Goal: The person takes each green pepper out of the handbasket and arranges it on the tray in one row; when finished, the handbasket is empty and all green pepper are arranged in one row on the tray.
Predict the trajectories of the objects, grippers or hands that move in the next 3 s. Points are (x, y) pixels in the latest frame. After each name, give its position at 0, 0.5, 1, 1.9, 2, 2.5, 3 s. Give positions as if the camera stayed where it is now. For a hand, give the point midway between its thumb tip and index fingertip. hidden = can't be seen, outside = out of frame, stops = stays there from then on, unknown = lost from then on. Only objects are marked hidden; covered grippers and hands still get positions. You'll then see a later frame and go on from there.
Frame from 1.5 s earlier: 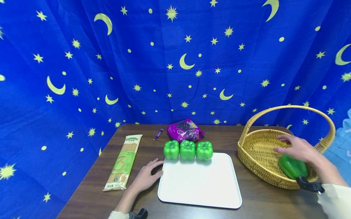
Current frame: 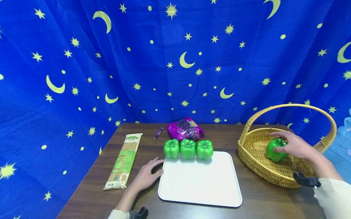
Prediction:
green bell pepper: (278, 150) (278, 151) (276, 149) (253, 148) (248, 149) (229, 150) (223, 150)
right hand: (270, 142) (272, 142) (271, 144) (250, 145) (245, 147) (225, 150) (219, 149)

